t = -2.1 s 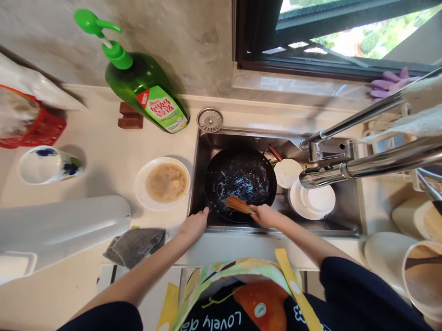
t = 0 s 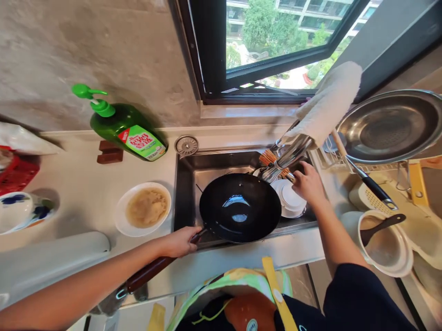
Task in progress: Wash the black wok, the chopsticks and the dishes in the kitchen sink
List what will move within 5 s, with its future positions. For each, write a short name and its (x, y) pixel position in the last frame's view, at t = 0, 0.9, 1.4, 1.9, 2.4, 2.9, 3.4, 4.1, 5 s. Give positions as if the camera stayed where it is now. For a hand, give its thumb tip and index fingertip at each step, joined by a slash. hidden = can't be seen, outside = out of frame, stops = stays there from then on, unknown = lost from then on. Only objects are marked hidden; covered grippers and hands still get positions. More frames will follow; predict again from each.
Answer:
black wok with wooden handle: (240, 208) (232, 198) stops
bamboo pot brush: (278, 166) (255, 187) (256, 201) (252, 206) (248, 205) (248, 205) (247, 206) (248, 209) (246, 211)
left hand: (194, 250)/(200, 243) (200, 234)/(202, 229) (214, 221)/(214, 217) (220, 224)/(221, 222) (220, 224)/(222, 223) (221, 225)/(223, 224) stops
right hand: (294, 183)/(293, 175) (269, 203)/(269, 197) (265, 217)/(265, 214) (261, 220)/(262, 217) (258, 221)/(259, 217) (258, 221)/(258, 215) (257, 221)/(257, 216) (253, 220)/(252, 209) (250, 223)/(250, 215)

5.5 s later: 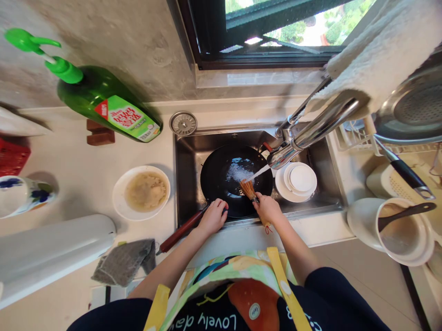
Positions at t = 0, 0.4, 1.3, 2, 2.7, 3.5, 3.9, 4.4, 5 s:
bamboo pot brush: (251, 194) (251, 195) (253, 199) (253, 199) (226, 174) (240, 167) (241, 167) (226, 171) (249, 189)
right hand: (255, 202)/(255, 195) (256, 201)/(257, 194) (295, 155)/(294, 153) (263, 198)/(265, 194) (240, 191)/(238, 181) (254, 186)/(251, 174) (255, 184)/(251, 173) (245, 187)/(240, 176) (263, 191)/(258, 187)

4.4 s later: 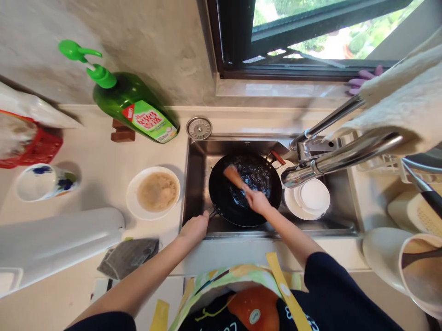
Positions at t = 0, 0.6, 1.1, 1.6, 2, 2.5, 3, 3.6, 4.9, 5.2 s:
black wok with wooden handle: (245, 189) (245, 189) (245, 189) (246, 189) (245, 188) (247, 189) (247, 188) (249, 194) (331, 243) (332, 264)
bamboo pot brush: (236, 178) (258, 200) (271, 192) (266, 177) (251, 179) (262, 202) (266, 189) (283, 195) hidden (368, 177)
left hand: (202, 222)/(206, 219) (203, 225)/(206, 220) (202, 225)/(206, 221) (202, 224)/(207, 220) (201, 224)/(207, 220) (202, 224)/(208, 220) (203, 226)/(208, 221) (205, 232)/(206, 227) outside outside
right hand: (254, 196)/(250, 185) (271, 203)/(267, 198) (283, 198)/(279, 193) (275, 193)/(273, 183) (268, 196)/(265, 187) (274, 205)/(270, 199) (277, 199)/(274, 192) (300, 222)/(300, 207) unknown

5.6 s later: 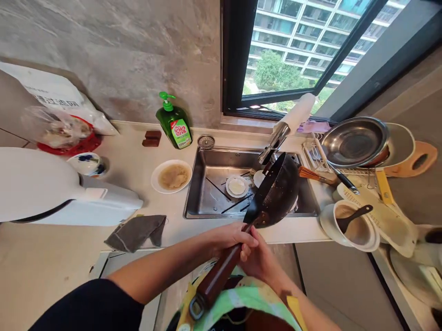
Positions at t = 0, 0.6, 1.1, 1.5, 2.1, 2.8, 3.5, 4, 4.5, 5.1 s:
left hand: (260, 245)/(252, 242) outside outside unknown
right hand: (251, 226)/(242, 233) outside outside unknown

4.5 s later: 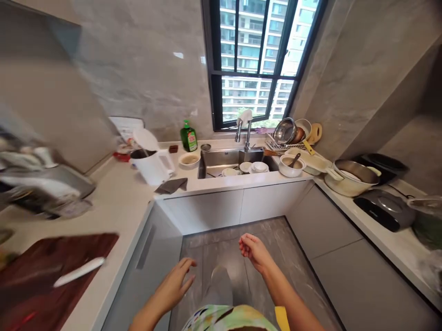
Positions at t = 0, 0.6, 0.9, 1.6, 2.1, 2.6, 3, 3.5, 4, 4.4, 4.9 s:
small white patterned dish: (229, 172) (229, 172) (229, 172) (229, 174) (214, 177) (213, 173) stops
left hand: (193, 275)/(197, 269) (229, 173)/(230, 173) (224, 170)/(223, 171) (223, 169)/(223, 171) (208, 171)/(207, 173) unknown
right hand: (240, 236)/(239, 243) (251, 164)/(250, 168) (248, 162)/(247, 164) unknown

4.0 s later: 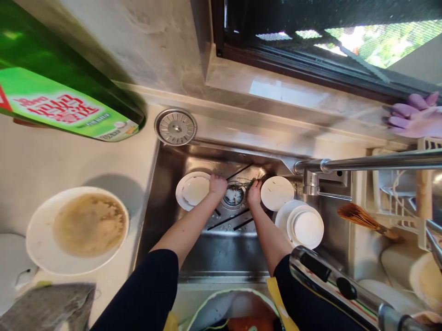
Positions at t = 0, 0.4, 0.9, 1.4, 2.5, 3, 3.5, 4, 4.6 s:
left hand: (225, 181)/(226, 184) (217, 173)/(218, 174) (231, 197)/(233, 188) (237, 211)/(234, 196) (230, 265)/(231, 249) outside outside outside unknown
right hand: (254, 188)/(255, 181) (233, 202)/(228, 199) (245, 207)/(251, 197) (239, 201)/(241, 197) unknown

